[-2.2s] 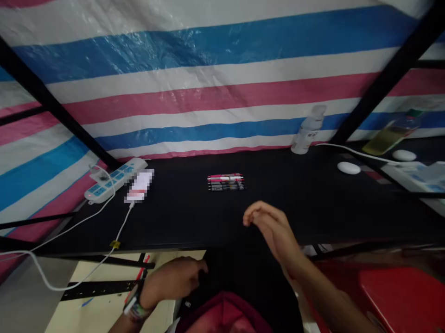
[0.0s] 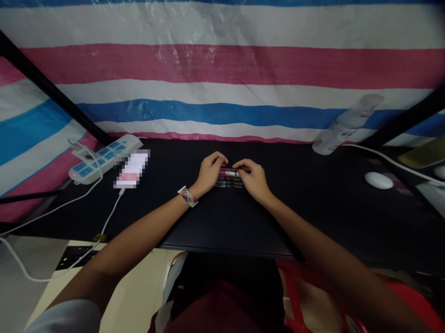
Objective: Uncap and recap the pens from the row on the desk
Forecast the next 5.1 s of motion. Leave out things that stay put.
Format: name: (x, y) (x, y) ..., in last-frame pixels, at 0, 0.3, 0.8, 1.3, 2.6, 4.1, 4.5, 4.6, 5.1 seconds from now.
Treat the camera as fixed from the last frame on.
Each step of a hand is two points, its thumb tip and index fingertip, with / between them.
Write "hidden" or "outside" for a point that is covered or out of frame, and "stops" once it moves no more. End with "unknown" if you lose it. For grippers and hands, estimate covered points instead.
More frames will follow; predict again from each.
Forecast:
black pen with grey grip: (229, 186) (229, 186) (229, 186) (229, 186) (224, 188) (223, 193) (233, 176) (230, 170) (235, 156)
right hand: (240, 170)/(233, 168) (240, 170)/(233, 168) (239, 170)/(232, 169) (238, 169)/(231, 169) (227, 186)/(228, 191) (225, 196)/(219, 196) (228, 179)/(222, 176) (230, 174)/(225, 170) (254, 149)/(251, 153)

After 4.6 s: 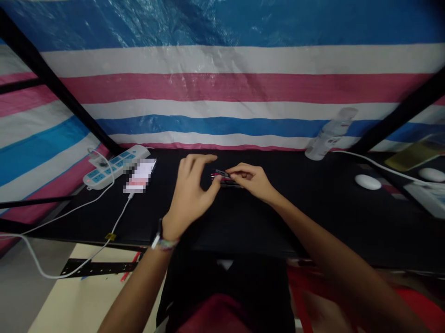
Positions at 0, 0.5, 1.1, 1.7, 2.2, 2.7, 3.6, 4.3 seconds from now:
black pen with grey grip: (230, 174) (235, 162) stops
left hand: (221, 179)/(220, 166) (227, 164)/(229, 162) (227, 165)/(229, 166) (228, 166)/(229, 168) (228, 168)/(229, 169) (228, 168)/(229, 169) (228, 168)/(229, 169) (227, 164)/(228, 165)
right hand: (230, 176)/(226, 173) (251, 155)/(249, 159) (247, 158)/(248, 160) stops

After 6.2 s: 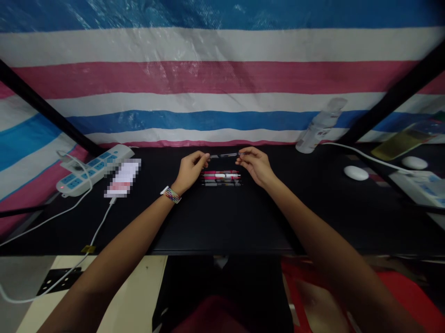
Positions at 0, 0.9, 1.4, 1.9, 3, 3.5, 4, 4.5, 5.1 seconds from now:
black pen with grey grip: (224, 155) (226, 153) (230, 151) (232, 151) (232, 151) (233, 151) (233, 150) (224, 155) (223, 155)
left hand: (209, 154)/(209, 162) (205, 150)/(204, 165) (206, 154)/(204, 152) (204, 155)/(202, 151) (204, 157)/(202, 153) (203, 156)/(201, 152) (202, 156)/(201, 151) (210, 157)/(209, 161) (210, 159)/(209, 155)

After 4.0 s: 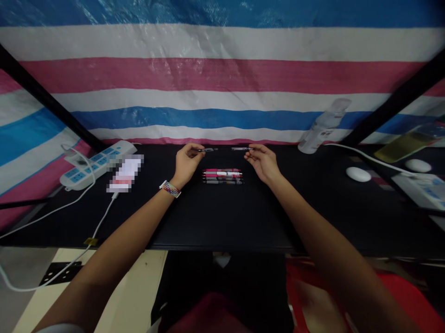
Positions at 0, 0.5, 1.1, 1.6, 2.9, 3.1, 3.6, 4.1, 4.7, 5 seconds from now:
black pen with grey grip: (236, 148) (227, 153) stops
left hand: (204, 153)/(203, 148) (212, 154)/(211, 159) (212, 156)/(211, 152) (213, 156)/(211, 154) (211, 157)/(211, 156) (211, 157)/(211, 156) (212, 157)/(210, 156) (211, 157)/(210, 156) (210, 153)/(210, 152) (213, 155)/(210, 152)
right hand: (248, 151)/(250, 146) (240, 153)/(242, 149) stops

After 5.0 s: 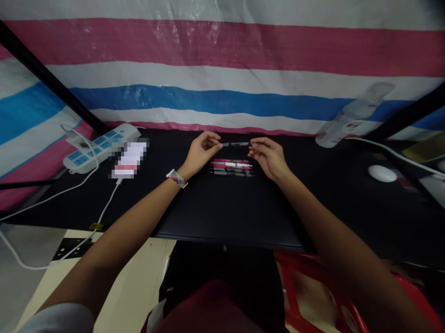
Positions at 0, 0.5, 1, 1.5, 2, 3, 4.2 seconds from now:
black pen with grey grip: (235, 144) (235, 143) (235, 144) (236, 144) (236, 143) (241, 141) (243, 139)
right hand: (250, 144)/(252, 141) (250, 144)/(252, 141) (250, 145)/(252, 141) (250, 144)/(252, 143) (254, 143)/(252, 142) (260, 140)/(253, 135) (265, 131)/(254, 131)

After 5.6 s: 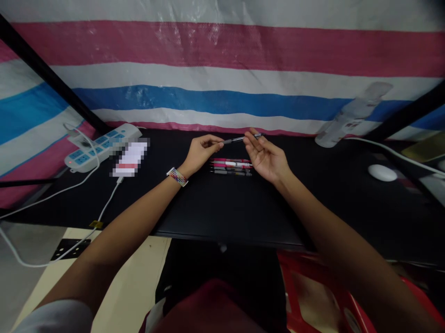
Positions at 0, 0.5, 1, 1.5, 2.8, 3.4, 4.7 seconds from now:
black pen with grey grip: (238, 139) (232, 150) (231, 159) (232, 158) (224, 156) stops
black pen with grey grip: (232, 172) (232, 172) (232, 172) (232, 172) (232, 172) (228, 175) (234, 148)
left hand: (225, 144)/(223, 142) (225, 150)/(225, 147) (223, 155)/(222, 156) (221, 155)/(223, 152) (222, 144)/(226, 151) (217, 139)/(222, 148) (222, 139)/(219, 154)
right hand: (255, 138)/(250, 130) (248, 145)/(247, 148) (246, 156)/(242, 156) (247, 156)/(242, 156) (243, 151)/(239, 153) (227, 174)/(228, 174) (248, 145)/(248, 145)

